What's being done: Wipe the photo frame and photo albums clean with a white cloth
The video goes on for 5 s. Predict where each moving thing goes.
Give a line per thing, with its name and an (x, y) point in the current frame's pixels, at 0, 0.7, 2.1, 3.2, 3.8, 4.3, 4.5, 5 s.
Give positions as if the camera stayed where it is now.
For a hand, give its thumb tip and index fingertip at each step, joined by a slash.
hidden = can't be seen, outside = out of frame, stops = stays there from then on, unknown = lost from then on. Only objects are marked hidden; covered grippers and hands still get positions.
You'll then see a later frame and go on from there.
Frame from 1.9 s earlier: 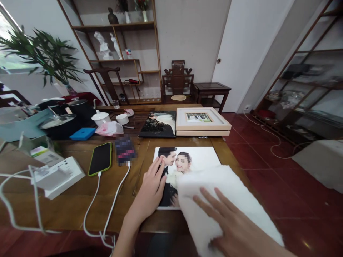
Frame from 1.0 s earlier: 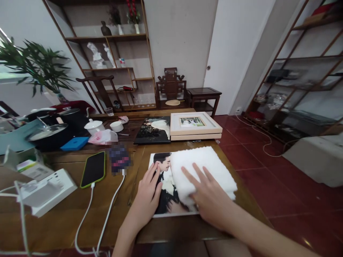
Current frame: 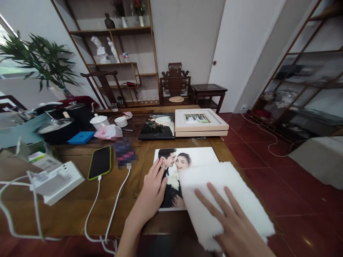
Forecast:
folded white cloth: (222, 203) (213, 192) (190, 156) (200, 198) (175, 152) (220, 157) stops
left hand: (166, 177)/(167, 161) (166, 177)/(166, 161) (166, 177)/(167, 161) (162, 174)/(164, 161) (173, 182)/(176, 176) (171, 180)/(173, 171) (170, 180)/(174, 167) (170, 177)/(172, 163)
right hand: (211, 241)/(215, 244) (199, 227)/(197, 223) (176, 178)/(172, 170) (191, 242)/(182, 234) (169, 166)/(161, 163) (214, 171)/(206, 168) (214, 173)/(205, 168) (214, 175)/(205, 170)

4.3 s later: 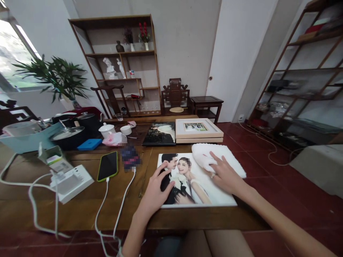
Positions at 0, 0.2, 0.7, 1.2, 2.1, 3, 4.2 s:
folded white cloth: (217, 161) (216, 161) (218, 163) (219, 194) (219, 198) (214, 192) (206, 168)
left hand: (172, 181)/(174, 172) (172, 180)/(175, 169) (172, 177)/(174, 165) stops
right hand: (211, 173)/(204, 171) (212, 175)/(203, 171) (211, 177)/(203, 173) (219, 226)/(210, 224) (218, 238)/(208, 233) (204, 221)/(201, 219) (203, 187)/(195, 188)

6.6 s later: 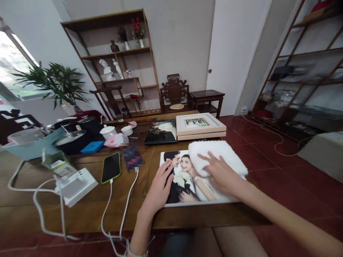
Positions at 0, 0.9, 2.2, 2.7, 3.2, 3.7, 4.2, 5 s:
folded white cloth: (217, 158) (205, 165) (201, 174) (221, 167) (199, 196) (182, 153) (210, 152) (210, 153)
left hand: (173, 175)/(176, 163) (173, 174)/(176, 163) (173, 174)/(176, 162) (174, 174)/(176, 162) (165, 167)/(166, 156) (179, 179)/(181, 175) (178, 178)/(180, 173) (177, 177)/(176, 164)
right hand: (218, 177)/(204, 177) (205, 186)/(193, 183) (197, 197)/(188, 196) (213, 183)/(204, 180) (191, 226)/(186, 232) (187, 166)/(181, 170) (214, 168)/(203, 170) (212, 170)/(200, 170)

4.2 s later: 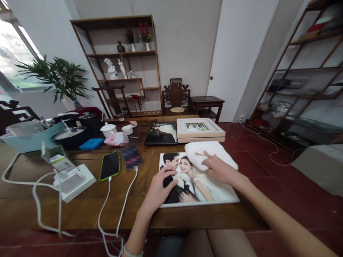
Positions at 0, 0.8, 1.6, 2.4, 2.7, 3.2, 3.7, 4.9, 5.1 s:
folded white cloth: (210, 156) (209, 157) (214, 175) (214, 187) (205, 155) (218, 198) (206, 153) (214, 179) (227, 209)
left hand: (177, 180)/(179, 174) (176, 178)/(176, 165) stops
right hand: (212, 171)/(201, 173) (210, 173)/(199, 173) (220, 201)/(203, 199) (215, 221)/(201, 216) (206, 171)/(193, 169) (228, 236)/(206, 228) (212, 163)/(198, 165) (226, 204)/(207, 202) (239, 246)/(220, 243)

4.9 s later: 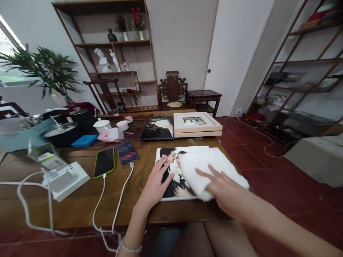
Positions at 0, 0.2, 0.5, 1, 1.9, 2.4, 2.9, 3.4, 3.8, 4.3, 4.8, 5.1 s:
folded white cloth: (211, 173) (223, 202) (204, 160) (214, 181) (205, 190) (200, 154) (209, 190) (206, 147) (225, 191) (199, 151) (224, 199) (209, 175)
right hand: (223, 198)/(204, 196) (234, 237)/(216, 234) (206, 178)/(194, 176) (220, 210)/(204, 207) (208, 217)/(195, 216) (198, 169)/(189, 168) (222, 222)/(203, 220) (210, 159)/(197, 159) (238, 226)/(218, 223) (198, 167)/(188, 166) (231, 232)/(214, 232) (213, 202)/(197, 197)

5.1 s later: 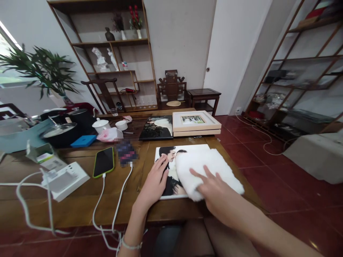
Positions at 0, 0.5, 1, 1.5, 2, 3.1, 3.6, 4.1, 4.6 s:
folded white cloth: (207, 173) (196, 164) (211, 168) (185, 182) (206, 185) (211, 150) (216, 192) (203, 147) (218, 181)
left hand: (168, 170)/(171, 158) (168, 169)/(170, 158) (168, 169)/(170, 158) (155, 159)/(159, 149) (172, 171)/(174, 161) (173, 173)/(177, 164) (173, 172)/(173, 158) stops
right hand: (212, 199)/(196, 195) (193, 185)/(184, 183) (211, 189)/(199, 186) (176, 207)/(170, 204) (210, 215)/(194, 212) (217, 163)/(204, 163) (220, 221)/(208, 223) (208, 161)/(195, 161) (233, 211)/(206, 201)

